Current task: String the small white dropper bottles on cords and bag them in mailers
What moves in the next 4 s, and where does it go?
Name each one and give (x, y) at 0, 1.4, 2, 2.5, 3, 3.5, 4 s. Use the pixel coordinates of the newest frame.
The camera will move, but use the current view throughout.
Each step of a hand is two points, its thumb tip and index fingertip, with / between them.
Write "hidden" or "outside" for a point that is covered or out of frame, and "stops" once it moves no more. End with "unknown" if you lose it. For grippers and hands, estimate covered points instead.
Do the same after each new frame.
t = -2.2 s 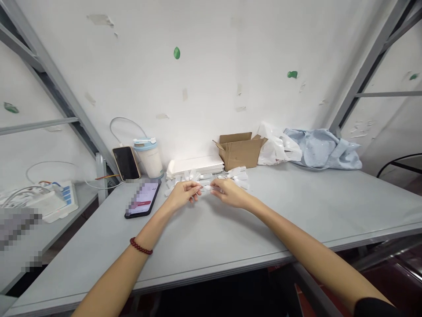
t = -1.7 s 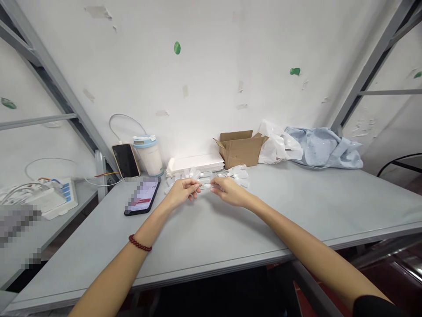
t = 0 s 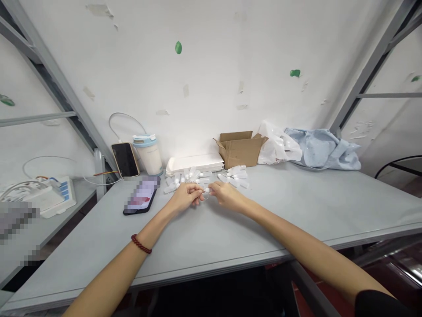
small white dropper bottle: (206, 190) (172, 176) hidden hidden hidden hidden hidden
small white dropper bottle: hidden hidden hidden (219, 187) (213, 188) (213, 186) (209, 187)
left hand: (206, 192)/(204, 197) (178, 172)/(178, 176) (177, 178)/(179, 182) (175, 174)/(175, 182) (202, 191)/(204, 187) (203, 189)/(203, 192) (206, 186)/(204, 193)
right hand: (213, 194)/(208, 192) (213, 187)/(209, 176) (218, 185)/(218, 183) (220, 193)/(222, 187) (215, 191)/(214, 189) (215, 190)/(213, 191) (212, 187)/(210, 192)

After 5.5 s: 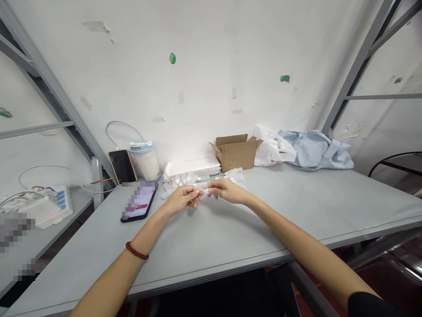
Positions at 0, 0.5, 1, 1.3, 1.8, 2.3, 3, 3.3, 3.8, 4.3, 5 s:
small white dropper bottle: (206, 190) (205, 191) (205, 190) (205, 192) (205, 198) (205, 193) (205, 196) (204, 193) (204, 196) (178, 184) hidden
left hand: (203, 191)/(203, 198) (203, 190)/(202, 198) (203, 190)/(202, 198) (204, 192)/(202, 199) (206, 199)/(203, 206) (202, 198)/(202, 197) (204, 199)/(202, 204) (204, 200)/(204, 196) (201, 197)/(200, 205) (178, 182)/(177, 188) (182, 184)/(180, 191)
right hand: (209, 191)/(206, 196) (209, 190)/(206, 196) (209, 189)/(206, 195) (209, 191)/(207, 197) (209, 197)/(207, 204) (208, 191)/(207, 199) (208, 196)/(205, 201) (208, 191)/(206, 197) (207, 193)/(206, 197) (223, 181)/(221, 178) (225, 188)/(221, 183)

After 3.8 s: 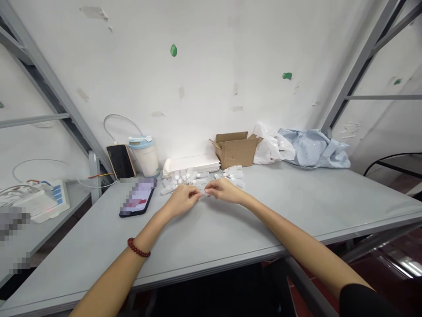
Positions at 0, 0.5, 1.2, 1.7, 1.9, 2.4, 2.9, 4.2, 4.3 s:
small white dropper bottle: (204, 192) (177, 180) hidden hidden hidden hidden hidden hidden hidden
small white dropper bottle: hidden hidden (219, 178) (219, 178) (220, 170) (217, 172) (214, 174) (209, 183) (209, 183)
left hand: (201, 193)/(199, 201) (177, 178)/(177, 184) (181, 180)/(179, 187) (190, 186)/(189, 193) (195, 187)/(193, 194) (203, 188)/(204, 191) (202, 184)/(199, 189) (202, 190)/(197, 196) (201, 188)/(198, 194)
right hand: (206, 190)/(206, 193) (223, 178)/(221, 175) (224, 184)/(220, 180) (217, 182)/(215, 178) (218, 172)/(217, 170) (213, 174)/(214, 175) (211, 174)/(211, 177) (207, 185)/(207, 186) (207, 183)/(206, 184)

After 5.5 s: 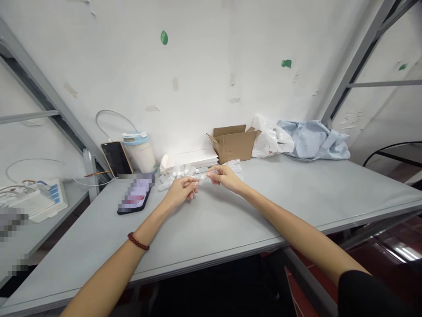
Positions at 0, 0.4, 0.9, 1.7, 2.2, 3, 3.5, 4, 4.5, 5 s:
small white dropper bottle: (204, 177) (203, 182) (205, 179) (207, 181) (210, 179) (223, 170) hidden hidden hidden hidden
small white dropper bottle: hidden hidden hidden hidden hidden hidden (219, 175) (210, 176) stops
left hand: (201, 183)/(199, 183) (201, 188)/(198, 191) (203, 187)/(202, 187) (202, 188)/(204, 191) (203, 188)/(203, 187) (189, 176)/(189, 175) (204, 193)/(199, 201) (202, 185)/(201, 188) (202, 181)/(201, 189) (203, 182)/(201, 190)
right hand: (207, 175)/(207, 177) (206, 181)/(206, 183) (208, 175)/(211, 180) (207, 172)/(220, 184) (213, 165)/(221, 179) (225, 165)/(228, 170) (223, 178)/(223, 176) (214, 171)/(216, 178) stops

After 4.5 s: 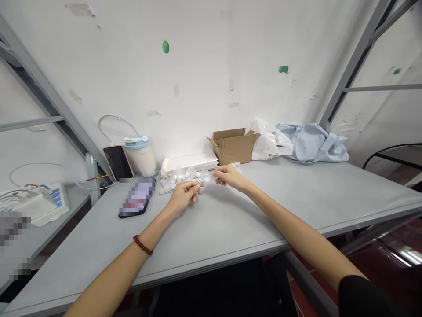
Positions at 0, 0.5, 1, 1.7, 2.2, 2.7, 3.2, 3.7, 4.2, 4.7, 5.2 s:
small white dropper bottle: (209, 179) (209, 179) (208, 180) (204, 185) (204, 177) (203, 180) (204, 179) (205, 181) (222, 170) (226, 171) hidden
left hand: (203, 185)/(201, 192) (204, 185)/(201, 193) (203, 185)/(202, 193) (201, 189)/(201, 195) (199, 186)/(197, 181) (193, 184)/(196, 186) (196, 184)/(197, 184) (199, 187)/(199, 190) (191, 181)/(193, 183) (189, 180)/(193, 179) (192, 183)/(197, 183)
right hand: (213, 174)/(215, 180) (213, 174)/(215, 180) (212, 175)/(214, 181) (208, 179)/(208, 184) (208, 171)/(211, 179) (206, 175)/(214, 184) (208, 173)/(218, 181) (207, 175)/(217, 182) (220, 168)/(220, 166) (230, 172)/(226, 170) (229, 173)/(223, 171)

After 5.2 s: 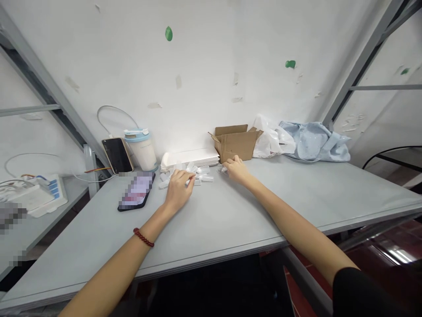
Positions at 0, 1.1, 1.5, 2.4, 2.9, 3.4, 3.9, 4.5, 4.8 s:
small white dropper bottle: (224, 169) (204, 177) (204, 177) (203, 178) (201, 180) (202, 181) (198, 187) stops
small white dropper bottle: hidden hidden hidden hidden hidden hidden (236, 171) (231, 174) (208, 177)
left hand: (193, 178)/(197, 178) (197, 175)/(199, 179) (199, 178)/(198, 176) (200, 180)/(199, 181) (198, 181)/(199, 182) (199, 182)/(200, 186) (187, 189)/(185, 195) (189, 189)/(185, 193) (196, 178)/(195, 181)
right hand: (230, 169)/(223, 167) (209, 174)/(208, 180) (208, 174)/(209, 181) (208, 177)/(207, 183) (206, 178)/(203, 183) (206, 178)/(203, 181) (238, 174)/(238, 171) (233, 178)/(237, 177) (214, 180)/(216, 181)

